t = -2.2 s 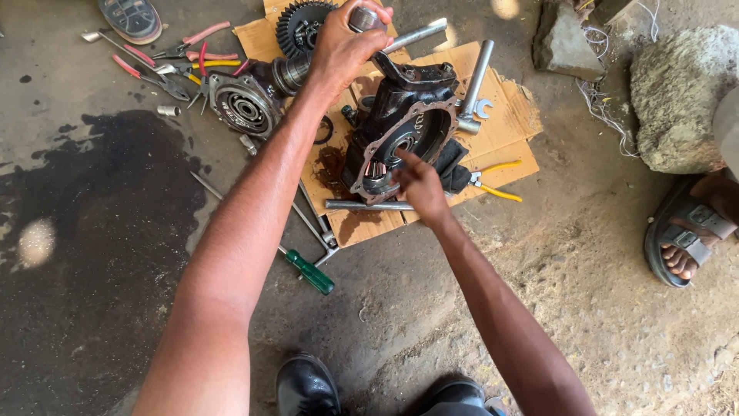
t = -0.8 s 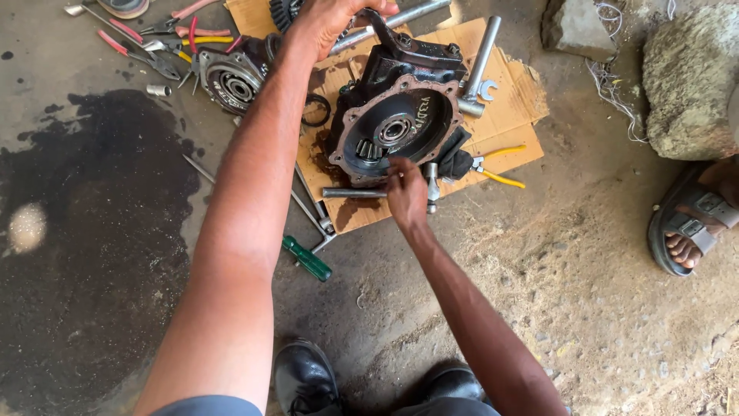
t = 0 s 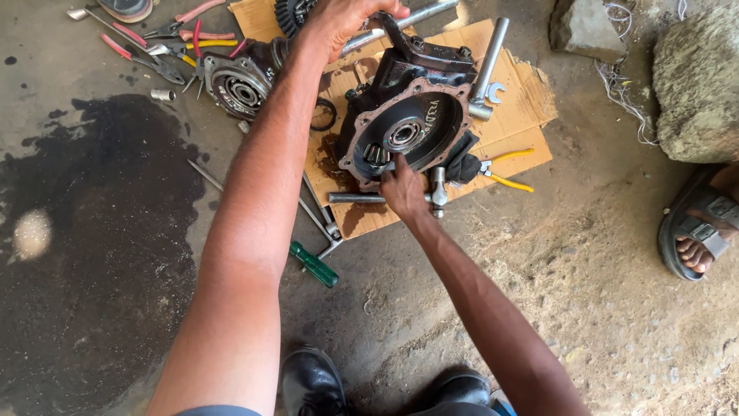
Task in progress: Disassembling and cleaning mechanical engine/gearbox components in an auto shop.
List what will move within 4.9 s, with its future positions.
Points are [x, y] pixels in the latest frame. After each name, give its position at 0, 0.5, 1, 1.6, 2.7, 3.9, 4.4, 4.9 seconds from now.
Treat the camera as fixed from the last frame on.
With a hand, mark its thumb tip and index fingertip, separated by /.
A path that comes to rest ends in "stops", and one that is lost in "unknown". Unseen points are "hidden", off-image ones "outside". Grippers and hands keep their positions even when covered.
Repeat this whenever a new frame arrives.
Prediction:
black gearbox housing with pinion gear: [404, 120] [394, 117] [373, 122] [384, 125] [337, 141] [392, 98] [390, 97] [393, 102]
left hand: [394, 12]/[397, 10] [357, 3]/outside outside/[294, 6] [408, 111]/[395, 35] [341, 129]/[294, 87] [416, 65]/[399, 16] [418, 58]/[400, 29] unknown
right hand: [390, 174]/[398, 146] [465, 86]/[495, 64] [398, 39]/[402, 63] [439, 33]/[432, 59] [311, 73]/[322, 64] [399, 152]/[401, 129] [386, 153]/[388, 128] [384, 152]/[379, 142]

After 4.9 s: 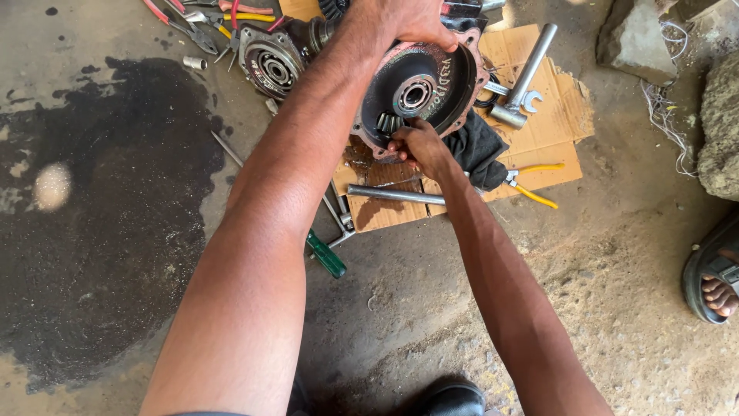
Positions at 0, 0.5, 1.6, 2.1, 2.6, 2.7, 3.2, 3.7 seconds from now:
black gearbox housing with pinion gear: [415, 83] [414, 86] [346, 86] [358, 90] [369, 95] [371, 95] [381, 71] [402, 59]
small green-handled screwdriver: hidden hidden [423, 142] [423, 142] hidden hidden hidden [462, 91]
right hand: [399, 133]/[395, 124] [414, 141]/[404, 135] [388, 170]/[386, 115] [384, 160]/[389, 124] [427, 143]/[432, 134] [430, 144]/[431, 140] [480, 164]/[474, 126] [448, 118]/[441, 97]

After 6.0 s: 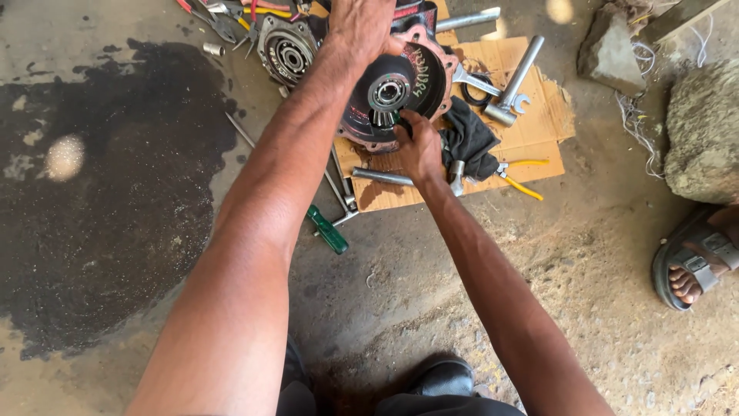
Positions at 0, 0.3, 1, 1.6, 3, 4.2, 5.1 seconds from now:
small green-handled screwdriver: [401, 119] [402, 121] [397, 131] [398, 135] [389, 144] [386, 135] [379, 135]
right hand: [400, 127]/[405, 111] [402, 132]/[405, 114] [403, 144]/[403, 129] [402, 146]/[405, 127] [386, 162]/[391, 140] [381, 143]/[380, 137] [380, 145]/[384, 124]

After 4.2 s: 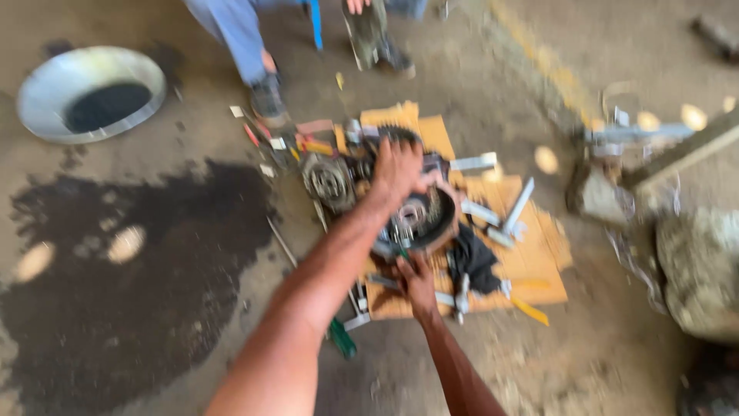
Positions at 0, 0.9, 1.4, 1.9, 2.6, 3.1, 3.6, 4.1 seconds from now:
small green-handled screwdriver: [404, 253] [399, 252] [394, 250] [392, 248] [393, 256] [399, 263] [401, 272] [406, 249]
right hand: [400, 260]/[399, 255] [399, 261]/[403, 244] [391, 255]/[407, 242] [386, 253]/[399, 242] [388, 261]/[395, 252] [394, 268]/[400, 260] [397, 276]/[402, 269] [403, 256]/[406, 246]

